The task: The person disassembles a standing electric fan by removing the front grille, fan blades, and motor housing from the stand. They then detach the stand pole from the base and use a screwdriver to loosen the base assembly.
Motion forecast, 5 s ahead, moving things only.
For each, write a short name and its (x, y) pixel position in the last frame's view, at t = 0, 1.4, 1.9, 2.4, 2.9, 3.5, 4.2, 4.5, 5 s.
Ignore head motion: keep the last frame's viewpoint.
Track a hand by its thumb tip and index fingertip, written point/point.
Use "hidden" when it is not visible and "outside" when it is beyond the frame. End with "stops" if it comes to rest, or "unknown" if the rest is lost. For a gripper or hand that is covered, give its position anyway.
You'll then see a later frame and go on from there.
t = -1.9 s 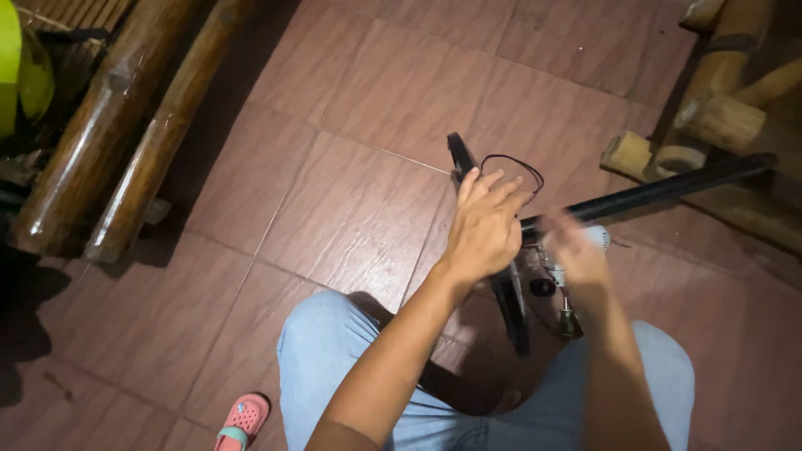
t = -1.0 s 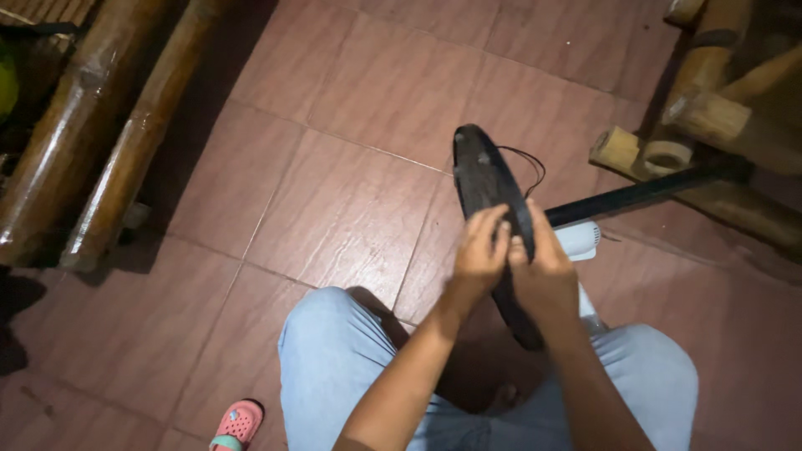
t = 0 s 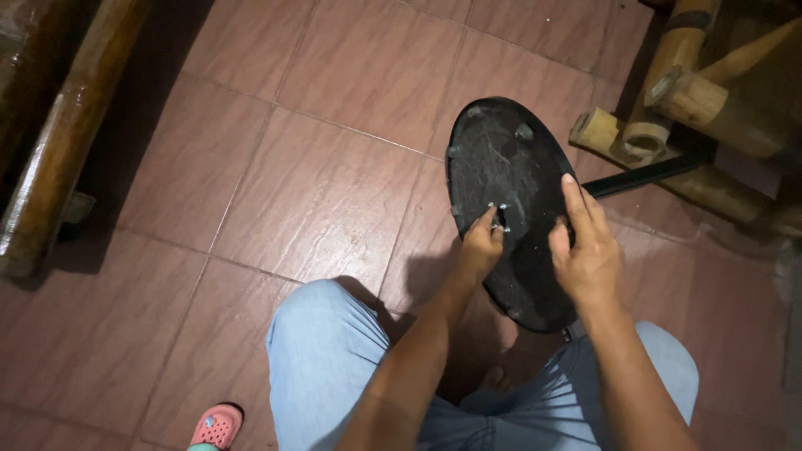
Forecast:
black round fan base with pole: (516, 215) (522, 210) (527, 220) (528, 219) (509, 216) (517, 211) (525, 224) (518, 227) (525, 234)
chrome metal tube: hidden (502, 217) (462, 231) (465, 229) (418, 237) (398, 249) (439, 242) (550, 249) (561, 269)
left hand: (499, 224)/(494, 205) (503, 217)/(506, 220) (437, 229)/(436, 241) (473, 230)/(471, 213) (413, 243)/(411, 234) (439, 237)/(439, 232) (435, 191)/(433, 177) (584, 220)/(584, 201) (607, 195)/(594, 187)
right hand: (559, 221)/(566, 176) (557, 218)/(565, 170) (557, 222)/(561, 176) (560, 219)/(566, 173) (531, 219)/(531, 178) (548, 212)/(554, 166) (545, 220)/(550, 179) (534, 234)/(545, 211) (532, 245)/(547, 233)

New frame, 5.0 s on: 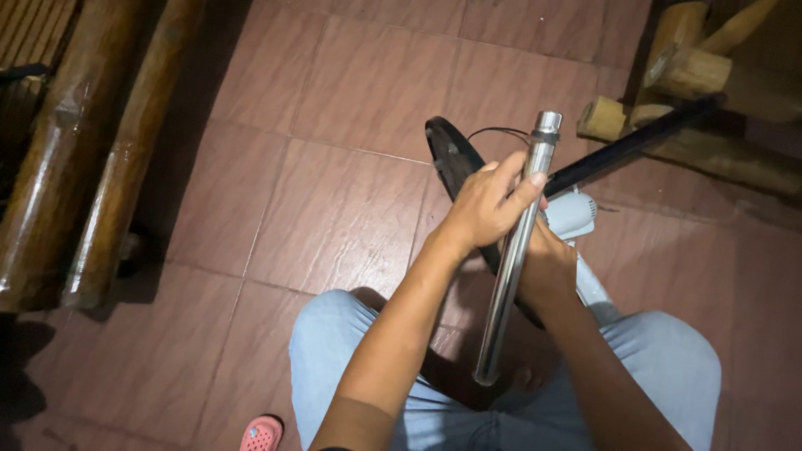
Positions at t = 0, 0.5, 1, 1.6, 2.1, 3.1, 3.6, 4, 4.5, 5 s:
black round fan base with pole: (486, 223) (483, 220) (484, 222) (498, 219) (515, 223) (539, 204) (527, 207) (512, 209) (495, 215) (478, 220)
chrome metal tube: (516, 248) (534, 251) (534, 236) (622, 215) (663, 265) (633, 292) (625, 295) stops
black plastic pole collar: hidden hidden hidden hidden (529, 216) (551, 201) (545, 200) (523, 201) hidden hidden
left hand: (539, 176)/(536, 172) (535, 173)/(523, 168) (530, 168)/(520, 158) (528, 160)/(524, 165) (533, 155)/(527, 163) (549, 149)/(543, 161) (532, 151)/(527, 159) (527, 154)/(521, 160) (530, 161)/(524, 163) (412, 152)/(411, 141)
right hand: (499, 234)/(511, 221) (508, 240)/(507, 214) (525, 233)/(518, 224) (610, 237)/(616, 215) (651, 282)/(654, 271) (594, 290)/(603, 286) (605, 299)/(612, 303) (581, 223)/(578, 221) (505, 268)/(508, 213) (500, 247)/(506, 198)

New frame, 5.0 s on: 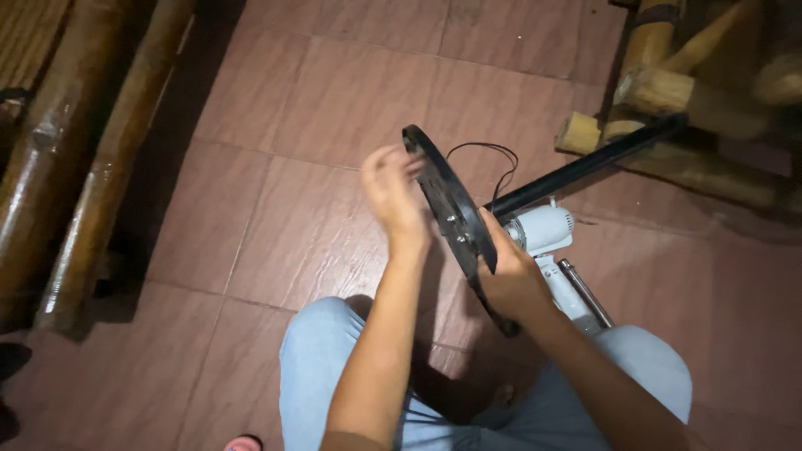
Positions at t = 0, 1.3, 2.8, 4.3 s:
black round fan base with pole: (461, 231) (445, 232) (458, 233) (457, 234)
green and black screwdriver: (559, 305) (559, 305) hidden (496, 233)
black power cord: (511, 163) (511, 163) (511, 163) (499, 212)
left hand: (395, 165)/(395, 155) (439, 197)/(396, 166) (437, 186)/(416, 149) (447, 187)/(426, 149)
right hand: (482, 257)/(488, 209) (448, 274)/(458, 217) (538, 322)/(547, 324) (484, 239)/(488, 232)

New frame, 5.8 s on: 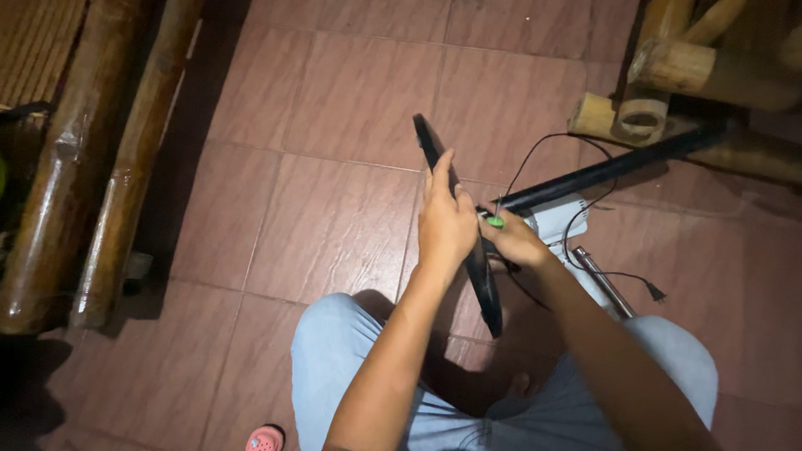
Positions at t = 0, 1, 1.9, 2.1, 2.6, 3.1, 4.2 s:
green and black screwdriver: (495, 222) (488, 207) (485, 199) (489, 208) hidden hidden hidden
black plastic pole collar: hidden (490, 219) (494, 223) (493, 227) (502, 233) (510, 240) (718, 163)
left hand: (457, 188)/(445, 148) (466, 193)/(456, 152) (472, 193)/(460, 151) (474, 194)/(462, 152) (472, 193)/(460, 151) (468, 196)/(456, 153) (472, 197)/(462, 155)
right hand: (477, 219)/(479, 204) (473, 219)/(466, 197) (475, 215)/(468, 190) (482, 229)/(472, 195) (479, 210)/(489, 187) (511, 208)/(515, 195) (721, 190)/(743, 176)

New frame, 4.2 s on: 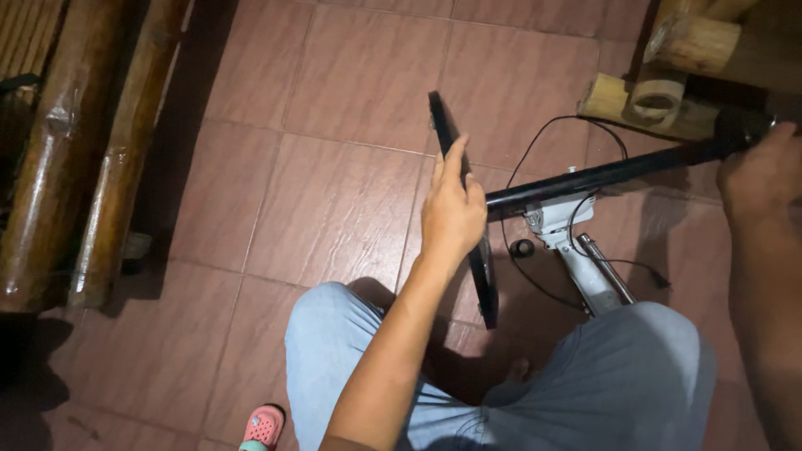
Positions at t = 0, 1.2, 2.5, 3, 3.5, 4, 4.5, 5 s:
black round fan base with pole: (465, 210) (455, 210) (395, 221) (392, 220) (398, 221) (404, 220) (409, 221) (414, 218)
green and black screwdriver: hidden (499, 220) (510, 153) (452, 202) stops
black plastic pole collar: (742, 133) (738, 141) (557, 185) (519, 189) stops
left hand: (471, 178)/(460, 133) (446, 177)/(438, 134) (363, 200)/(363, 170) (361, 199)/(359, 165) (379, 198)/(375, 166) (387, 202)/(376, 162) (394, 201)/(387, 170) (399, 196)/(394, 163)
right hand: (743, 161)/(768, 145) (494, 234)/(489, 203) (503, 155)/(505, 147) (447, 207)/(445, 190) (445, 207)/(443, 192) (445, 206)/(443, 192) (454, 207)/(447, 194) (463, 204)/(445, 191)

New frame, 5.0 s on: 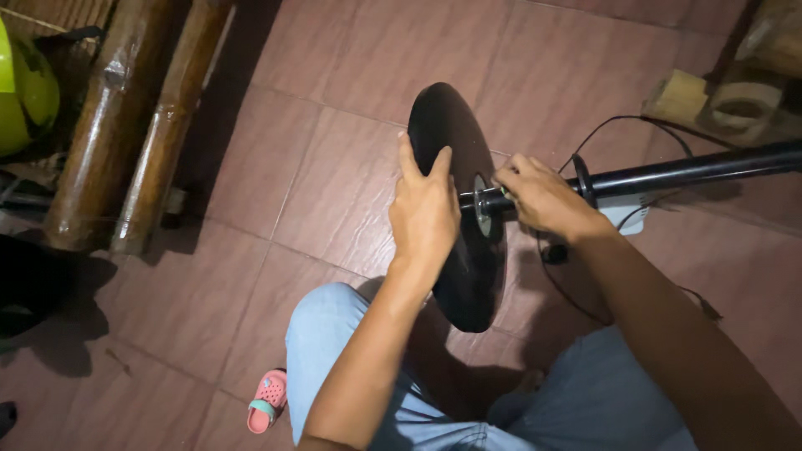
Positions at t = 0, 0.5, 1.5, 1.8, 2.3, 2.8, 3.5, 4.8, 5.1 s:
black round fan base with pole: (461, 208) (467, 204) (473, 203) (483, 200) (498, 197) (494, 200) (501, 191) (491, 213) (470, 218)
green and black screwdriver: (504, 189) (510, 184) (516, 184) (528, 183) (545, 179) hidden hidden hidden hidden
left hand: (448, 183)/(445, 148) (453, 184)/(454, 144) (460, 171)/(461, 120) (469, 162)/(465, 108) (509, 158)/(474, 104) (524, 153)/(510, 112) (541, 148)/(541, 114) (532, 165)/(497, 126) (492, 172)/(464, 136)
right hand: (515, 195)/(496, 180) (510, 193)/(502, 175) (522, 193)/(509, 173) (529, 187)/(520, 170) (547, 189)/(541, 164) (551, 188)/(544, 161) (543, 184)/(542, 168) (541, 183)/(546, 161) (528, 192)/(528, 170)

